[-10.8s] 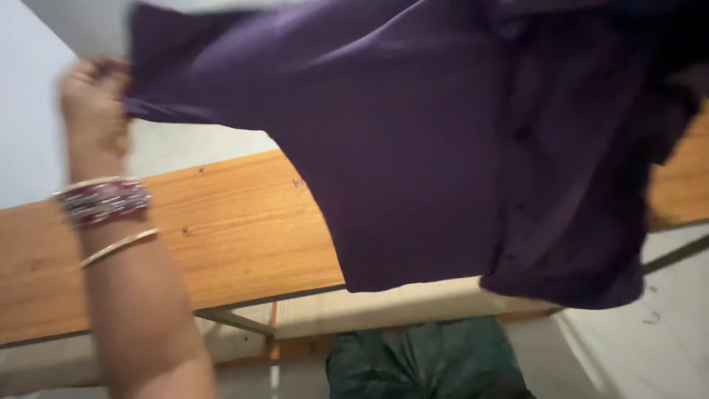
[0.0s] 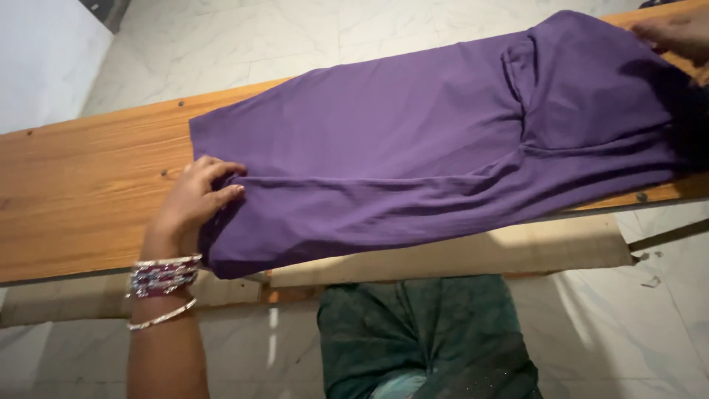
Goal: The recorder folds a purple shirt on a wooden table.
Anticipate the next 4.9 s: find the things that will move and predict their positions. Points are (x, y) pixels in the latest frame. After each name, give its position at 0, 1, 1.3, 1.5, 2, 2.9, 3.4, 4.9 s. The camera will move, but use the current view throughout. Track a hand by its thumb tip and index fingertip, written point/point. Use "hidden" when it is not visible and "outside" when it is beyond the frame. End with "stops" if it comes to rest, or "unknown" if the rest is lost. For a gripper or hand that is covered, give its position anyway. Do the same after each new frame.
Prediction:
purple shirt: (427, 155) (413, 159) (409, 163) (404, 158) (374, 161) (365, 163) (361, 161) (410, 135)
left hand: (237, 189)/(234, 162) (257, 167)/(254, 149) (398, 132)/(400, 125) (472, 81)/(467, 74) (519, 34)/(520, 45) (506, 4)/outside (495, 21)/outside (286, 244)/(287, 231)
right hand: (642, 19)/(651, 25) (607, 10)/outside outside (617, 1)/outside (617, 0)/outside outside (561, 44)/(560, 33) (708, 127)/outside

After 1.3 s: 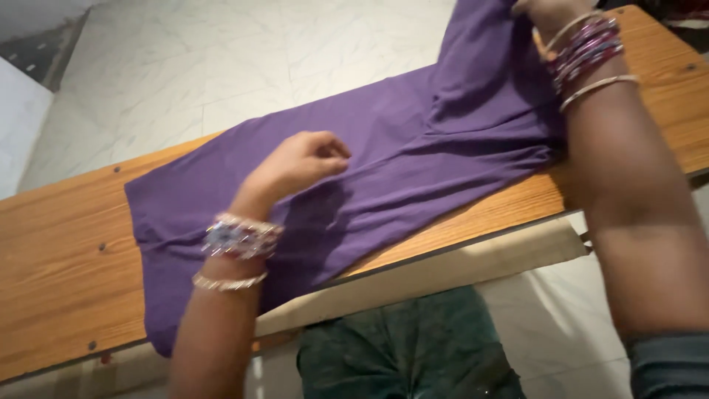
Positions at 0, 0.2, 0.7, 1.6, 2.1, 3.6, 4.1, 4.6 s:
purple shirt: (366, 183) (359, 179) (328, 187) (320, 189) (316, 187) (359, 158) (384, 160) (387, 172)
left hand: (341, 162)/(343, 153) (407, 104)/(402, 97) (445, 57)/(448, 66) (428, 32)/outside (421, 48)/(421, 16) (239, 290)/(238, 276) (229, 300)/(228, 293) (161, 252)/(156, 233)
right hand: (523, 19)/(522, 11) (523, 23)/outside (521, 25)/outside (528, 14)/outside (483, 64)/(481, 54) (617, 127)/(618, 113) unknown

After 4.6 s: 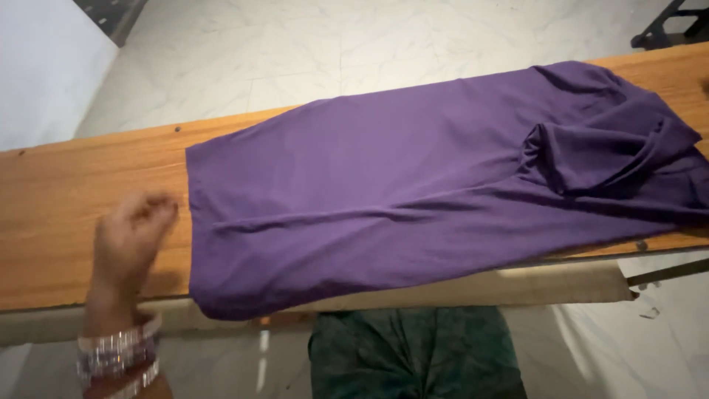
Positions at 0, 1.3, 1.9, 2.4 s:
purple shirt: (427, 186) (442, 207) (434, 207) (430, 199)
left hand: (194, 235)/(192, 215) (208, 164)/(210, 167) (218, 159)/(217, 163) (212, 162)/(210, 166)

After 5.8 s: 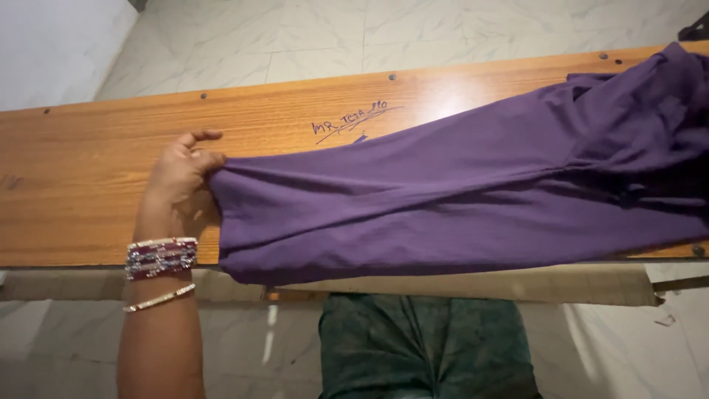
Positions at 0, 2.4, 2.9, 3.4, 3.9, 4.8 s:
purple shirt: (476, 191) (476, 181) (457, 157) (460, 158) (452, 147) (445, 144)
left hand: (226, 160)/(220, 137) (230, 173)/(225, 163) (214, 127)/(214, 121) (248, 193)/(247, 169) (235, 222)/(227, 200) (237, 111)/(233, 131)

